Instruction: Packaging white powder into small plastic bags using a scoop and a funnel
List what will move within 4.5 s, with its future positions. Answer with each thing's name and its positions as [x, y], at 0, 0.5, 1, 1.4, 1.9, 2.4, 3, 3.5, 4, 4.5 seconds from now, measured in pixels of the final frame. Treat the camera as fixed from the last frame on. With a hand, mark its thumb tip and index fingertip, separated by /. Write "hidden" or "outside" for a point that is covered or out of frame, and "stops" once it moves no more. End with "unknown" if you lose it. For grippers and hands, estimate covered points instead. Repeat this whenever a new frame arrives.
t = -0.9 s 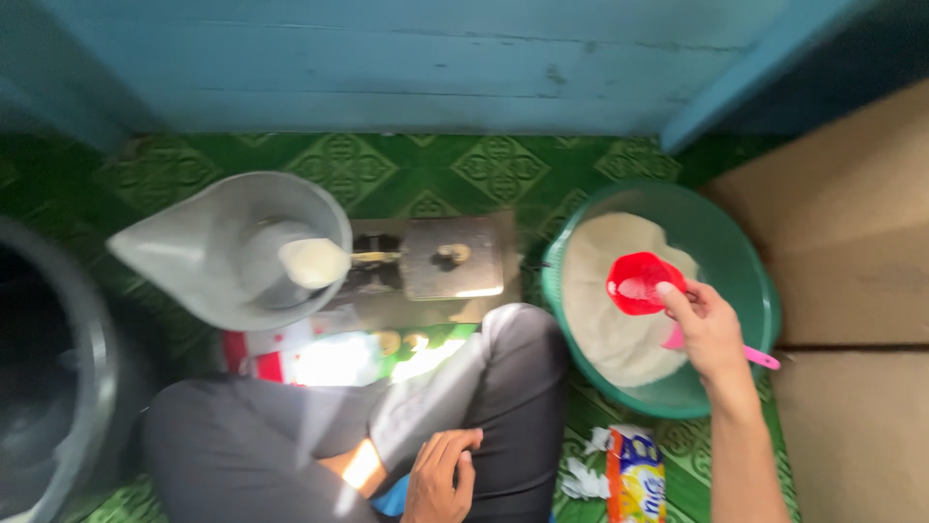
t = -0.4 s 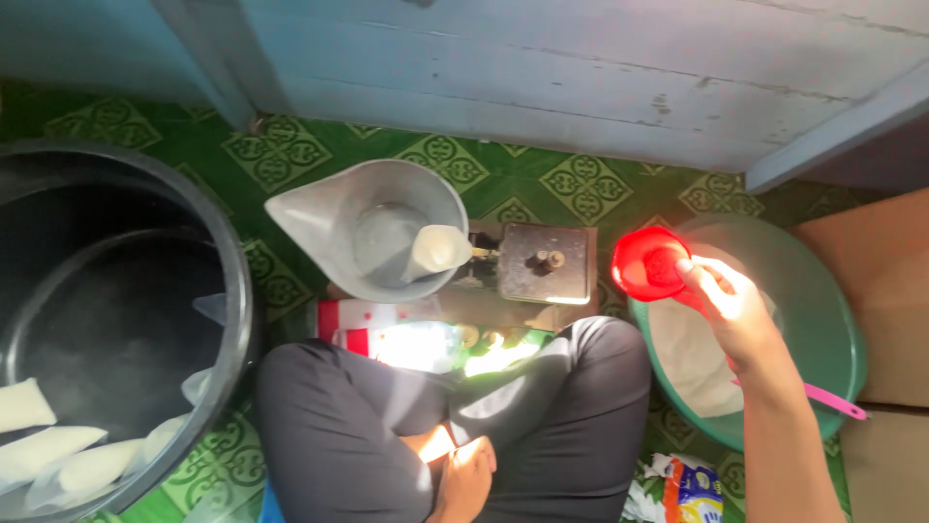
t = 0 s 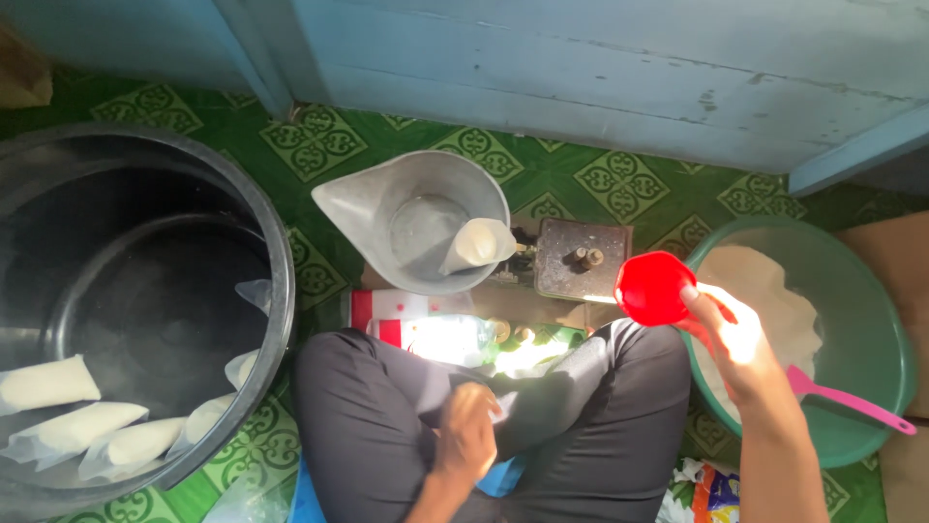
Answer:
red plastic cup: [656, 289] [641, 298] [627, 295] [627, 296] [626, 297] [625, 299] [624, 298] [589, 263] [521, 217] [504, 208]
left hand: [483, 407]/[493, 415] [417, 331]/[418, 331] [416, 331]/[418, 330] [414, 332]/[418, 328] [416, 331]/[417, 328] [417, 330]/[419, 326] [415, 327]/[415, 325] [407, 322]/[404, 326] [400, 320]/[395, 322] [394, 321]/[386, 320]
right hand: [685, 288]/[664, 300] [667, 298]/[649, 305] [651, 295]/[632, 304] [650, 296]/[631, 309] [648, 297]/[629, 308] [648, 298]/[630, 310] [648, 297]/[629, 311] [600, 265]/[620, 253] [504, 242]/[560, 195] [488, 244]/[536, 188]

